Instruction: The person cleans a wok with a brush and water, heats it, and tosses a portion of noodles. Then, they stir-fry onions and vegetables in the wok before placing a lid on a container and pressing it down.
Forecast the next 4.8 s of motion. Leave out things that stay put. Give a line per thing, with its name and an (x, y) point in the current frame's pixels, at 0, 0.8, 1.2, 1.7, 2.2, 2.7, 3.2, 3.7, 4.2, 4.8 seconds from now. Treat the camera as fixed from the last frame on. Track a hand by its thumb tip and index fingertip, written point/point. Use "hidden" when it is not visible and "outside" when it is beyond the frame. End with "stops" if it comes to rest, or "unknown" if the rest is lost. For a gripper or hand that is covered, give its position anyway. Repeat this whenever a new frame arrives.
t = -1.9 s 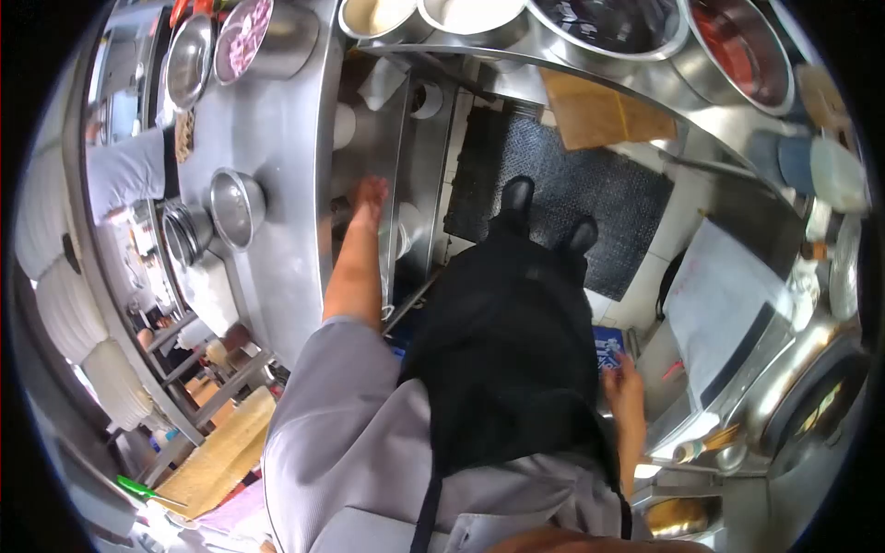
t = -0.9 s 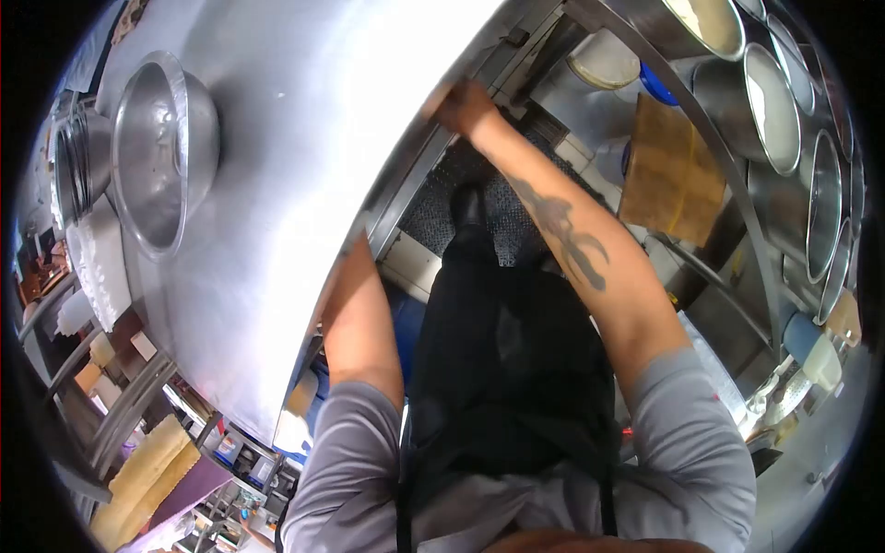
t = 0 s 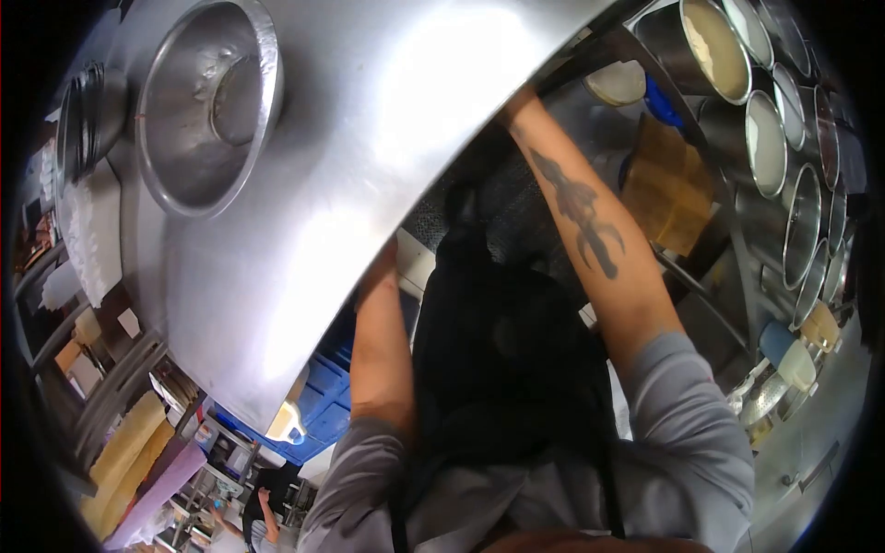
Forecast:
white round plastic tub: hidden (471, 386) (269, 359) (282, 338) (260, 328) (216, 334) stops
white round plastic lid: hidden (465, 421) (245, 387) (269, 353) (239, 339) (187, 369) (193, 339) (180, 359) stops
left hand: (385, 207)/(377, 200) (273, 428)/(288, 360) (179, 322)/(173, 306) (165, 335)/(155, 312) (132, 360)/(104, 364) (180, 371)/(191, 368) (196, 354)/(193, 349) (176, 408)/(179, 389) (197, 401)/(191, 377) (201, 402)/(195, 372)
right hand: (468, 63)/(473, 60) (584, 387)/(592, 367) (308, 362)/(353, 339) (240, 123)/(237, 208) (240, 171)/(274, 167) (147, 369)/(116, 351) (262, 361)/(277, 335) (261, 364)/(275, 339) (281, 336)/(292, 314) (246, 388)/(221, 375)

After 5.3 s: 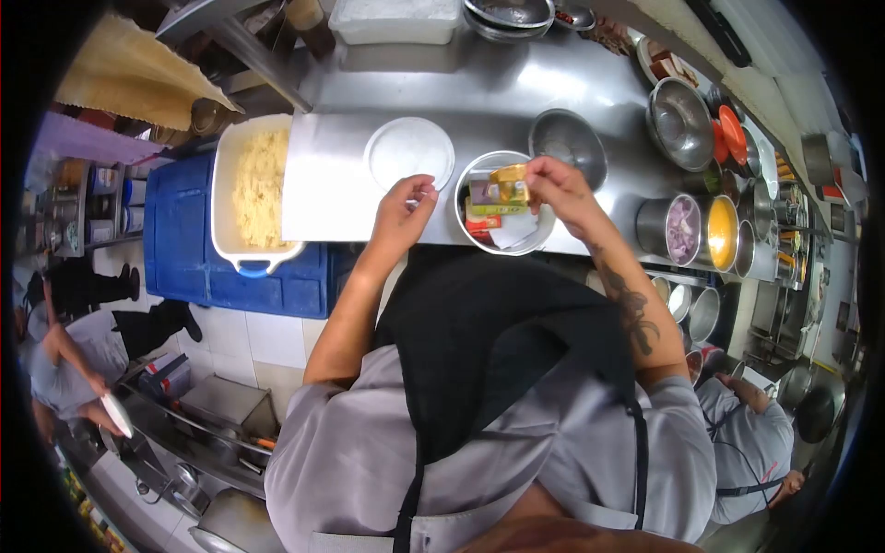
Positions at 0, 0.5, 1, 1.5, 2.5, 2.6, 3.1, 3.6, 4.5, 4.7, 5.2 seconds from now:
white round plastic lid: (409, 156) (409, 156) (404, 155) (516, 201) (511, 204) (513, 203) (507, 207) (518, 198) (532, 211) stops
small yellow-orange sachet: (510, 174) (644, 59) hidden hidden hidden hidden hidden hidden hidden hidden hidden
left hand: (435, 196)/(431, 182) (366, 169)/(347, 159) (361, 154)/(353, 153) (468, 178)/(460, 169) (365, 126)/(407, 121) (365, 129)/(410, 116) (496, 165)/(495, 148) (499, 163)/(501, 145) (520, 185)/(517, 153) (524, 186)/(524, 156) (521, 190)/(522, 158)
right hand: (527, 180)/(522, 180) (662, 83)/(652, 77) (593, 170)/(591, 159) (566, 200)/(571, 186) (473, 191)/(470, 156) (445, 197)/(440, 160) (516, 187)/(527, 153) (521, 187)/(535, 155) (526, 187)/(538, 156) stops

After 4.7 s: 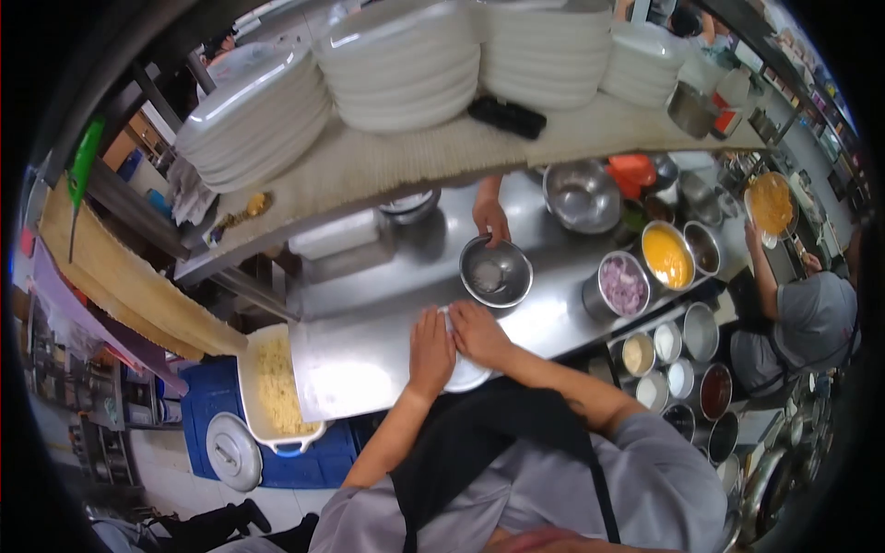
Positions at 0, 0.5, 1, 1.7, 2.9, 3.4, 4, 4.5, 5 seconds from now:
white round plastic lid: (459, 350) (458, 350) (457, 350) (459, 348) (454, 341) (452, 342) (449, 346) (445, 345) (482, 368)
left hand: (451, 333)/(442, 312) (451, 337)/(442, 314) (452, 337)/(443, 314) (448, 334)/(437, 314) (450, 325)/(442, 303) (464, 341)/(449, 315) (430, 338)/(416, 321) (430, 361)/(422, 343) (447, 386)/(451, 372)
right hand: (456, 333)/(454, 308) (458, 334)/(453, 310) (458, 334)/(454, 311) (459, 341)/(456, 314) (460, 335)/(459, 308) (460, 331)/(462, 309) (463, 341)/(466, 317) (433, 366)/(432, 340) (570, 464)/(574, 454)

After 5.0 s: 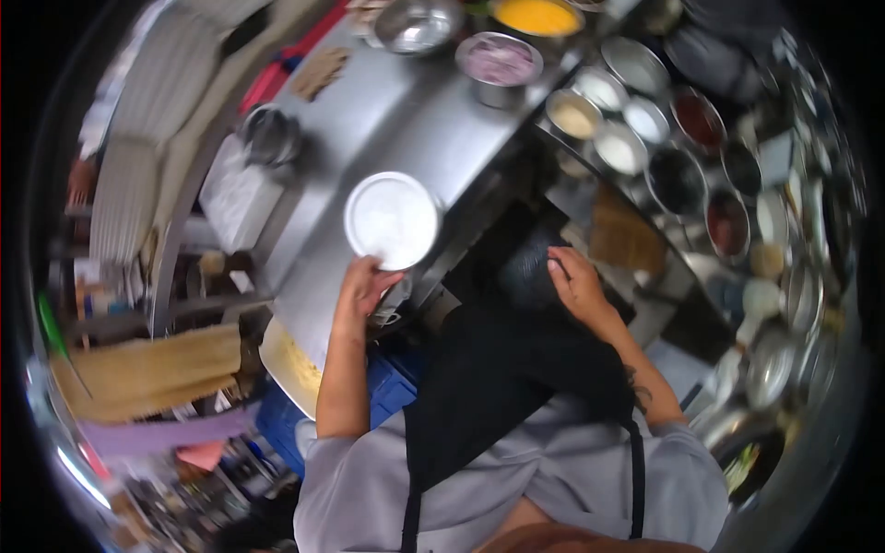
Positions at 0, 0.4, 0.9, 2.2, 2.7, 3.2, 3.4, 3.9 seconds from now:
white round plastic tub: (398, 224) (529, 264) (522, 249) (494, 197) hidden hidden hidden hidden
white round plastic lid: (391, 220) (515, 258) (520, 247) (494, 194) hidden hidden hidden hidden
left hand: (381, 259)/(385, 245) (499, 290)/(502, 283) (507, 265)/(508, 257) (450, 202)/(431, 200) (465, 195)/(451, 193) (465, 189)/(447, 188) (466, 190)/(448, 189) (459, 182)/(439, 180)
right hand: (554, 265)/(553, 252) (617, 334)/(620, 326) (544, 265)/(547, 258) (511, 209)/(515, 205) (484, 201)/(492, 190) (551, 308)/(561, 298) (562, 323)/(571, 315) (548, 331)/(555, 320)

